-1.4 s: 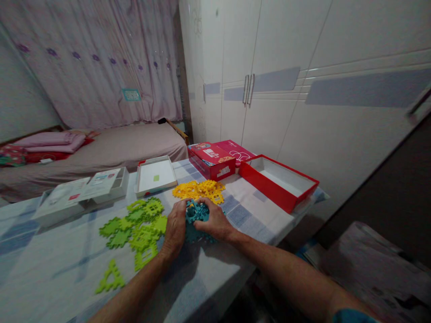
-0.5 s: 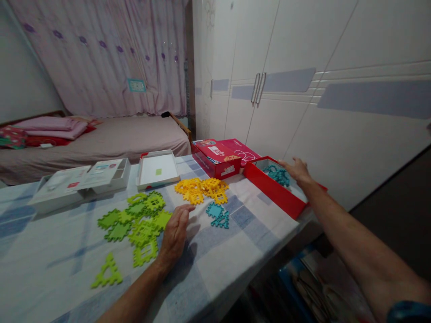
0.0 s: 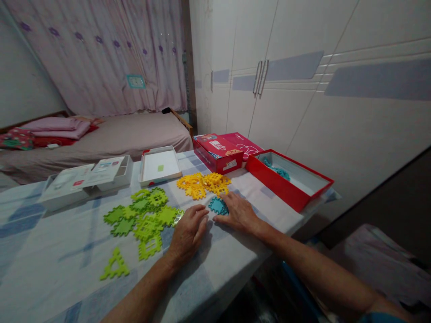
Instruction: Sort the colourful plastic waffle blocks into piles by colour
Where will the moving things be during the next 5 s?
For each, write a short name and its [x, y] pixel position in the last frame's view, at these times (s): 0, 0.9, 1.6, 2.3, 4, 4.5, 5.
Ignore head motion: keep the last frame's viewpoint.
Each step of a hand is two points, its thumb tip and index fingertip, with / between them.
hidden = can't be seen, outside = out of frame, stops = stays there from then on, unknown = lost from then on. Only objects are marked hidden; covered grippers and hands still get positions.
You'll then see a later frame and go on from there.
small bunch of blue waffle blocks: [218, 206] [213, 208] [286, 171] hidden hidden hidden hidden
white, teal and red shoebox lid: [160, 166] [160, 166] [160, 166] [155, 165] [295, 166] [292, 169] [278, 166]
left hand: [205, 219]/[210, 213] [208, 219]/[213, 214] [208, 219]/[214, 219] [207, 221]/[213, 221] stops
right hand: [215, 219]/[219, 201] [216, 215]/[216, 214] [281, 168]/[283, 165] [177, 180]/[171, 177] [323, 180]/[325, 177] [318, 184]/[319, 192] [319, 186]/[333, 179]

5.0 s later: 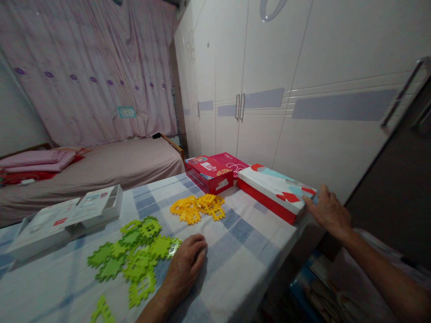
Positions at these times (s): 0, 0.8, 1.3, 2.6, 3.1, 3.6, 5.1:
white box tray: [101, 214] [101, 214] [100, 212] [184, 217] [246, 209] [248, 209] [245, 204]
white card cover with blue label: [91, 205] [91, 205] [87, 203] [158, 217] [63, 258] [58, 275] [58, 275]
bunch of yellow waffle blocks: [213, 206] [213, 206] [213, 206] [213, 206] [213, 206] [213, 206] [202, 202]
left hand: [204, 250]/[209, 249] [124, 228]/[128, 218] [96, 217]/[107, 206] [157, 258]/[166, 244] [14, 288]/[20, 286] [62, 284]/[74, 274] [198, 252]/[204, 249]
right hand: [302, 196]/[312, 188] [235, 230]/[233, 221] [238, 231]/[235, 223] [184, 233]/[187, 221] [262, 211]/[259, 216] [256, 209]/[261, 198] [200, 206]/[207, 196]

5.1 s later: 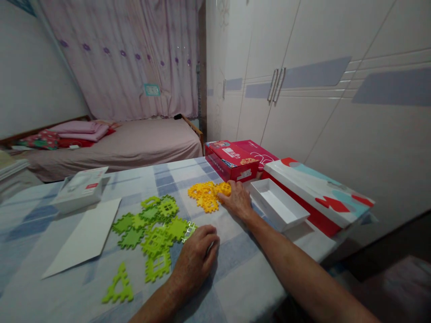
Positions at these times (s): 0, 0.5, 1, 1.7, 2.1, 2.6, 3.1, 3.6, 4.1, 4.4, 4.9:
bunch of yellow waffle blocks: [223, 190] [217, 193] [228, 185] [271, 184] [271, 195] [266, 195] [281, 207] stops
bunch of yellow waffle blocks: [206, 189] [206, 189] [206, 189] [206, 189] [206, 189] [206, 189] [209, 190] [204, 188] [255, 167] [269, 189] [272, 194]
right hand: [219, 194]/[228, 185] [216, 201]/[219, 187] [223, 191]/[226, 177] [267, 186]/[268, 180] [266, 196]/[268, 187] [270, 203]/[267, 195] [189, 200]/[194, 180] [201, 193]/[204, 181] [248, 171]/[256, 160] [267, 189]/[269, 182] [212, 209]/[215, 188]

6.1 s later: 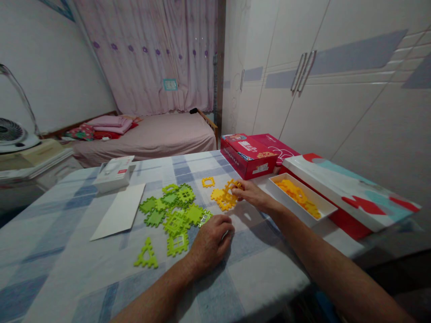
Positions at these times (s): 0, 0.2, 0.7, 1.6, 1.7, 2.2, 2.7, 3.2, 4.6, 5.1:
white card cover with blue label: [121, 211] [121, 211] [121, 211] [121, 211] [121, 211] [121, 211] [121, 211] [121, 211] hidden [252, 197]
small bunch of yellow waffle blocks: [226, 196] [222, 199] [225, 195] [289, 185] [285, 185] [278, 184] [288, 186] stops
yellow square frame block: [208, 182] [208, 182] [208, 182] [208, 182] [208, 182] [208, 182] [205, 181] [290, 189] hidden hidden
right hand: [232, 189]/[231, 191] [221, 197]/[224, 196] [226, 193]/[227, 188] [298, 192]/[293, 185] [291, 191]/[284, 183] [268, 182]/[262, 179] [204, 185]/[204, 178] [285, 193]/[286, 182] [261, 219]/[259, 202] [241, 217]/[254, 188]

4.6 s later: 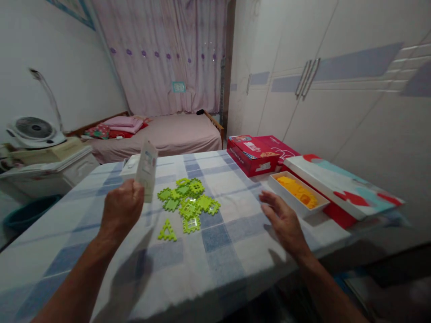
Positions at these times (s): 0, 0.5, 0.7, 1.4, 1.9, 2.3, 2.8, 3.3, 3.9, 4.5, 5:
white card cover with blue label: hidden [256, 190] [274, 185] [294, 192] [295, 191] [299, 190] stops
white box tray with grey interior: [131, 173] [131, 173] [131, 173] [131, 173] [131, 173] [131, 173] [137, 177] [137, 173] [230, 192] [234, 208] [242, 210]
white card cover with red label: [133, 163] [133, 163] [133, 163] [133, 163] [133, 163] [133, 163] [136, 163] [137, 161] [231, 173] [234, 186] [242, 192]
right hand: [261, 206]/[260, 194] [245, 202]/[256, 181] [267, 193]/[276, 173] [284, 194]/[287, 183] [287, 192]/[288, 183] [259, 186]/[258, 175] [247, 189]/[245, 181] [246, 190]/[244, 183] [241, 177]/[237, 170] [241, 184]/[241, 176] [251, 203]/[247, 184]

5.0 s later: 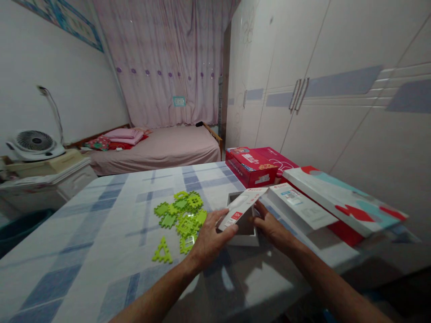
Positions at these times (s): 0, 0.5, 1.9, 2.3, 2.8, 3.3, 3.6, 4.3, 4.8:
white box tray with grey interior: [242, 226] [261, 215] [271, 213] stops
white card cover with red label: [242, 207] [158, 176] hidden [176, 182] [173, 182] stops
bunch of green waffle blocks: [178, 209] [178, 209] [178, 209] [184, 209] [185, 210] [184, 212] [185, 208] [257, 188] [268, 204]
left hand: [234, 226]/[230, 211] [159, 191]/[152, 186] unknown
right hand: [251, 219]/[247, 198] [258, 230]/[255, 214] [204, 226]/[205, 201] [182, 217]/[190, 193] [188, 217]/[188, 199] [185, 221]/[182, 204] [186, 216]/[184, 201] [255, 188]/[255, 177] [265, 201]/[269, 192]

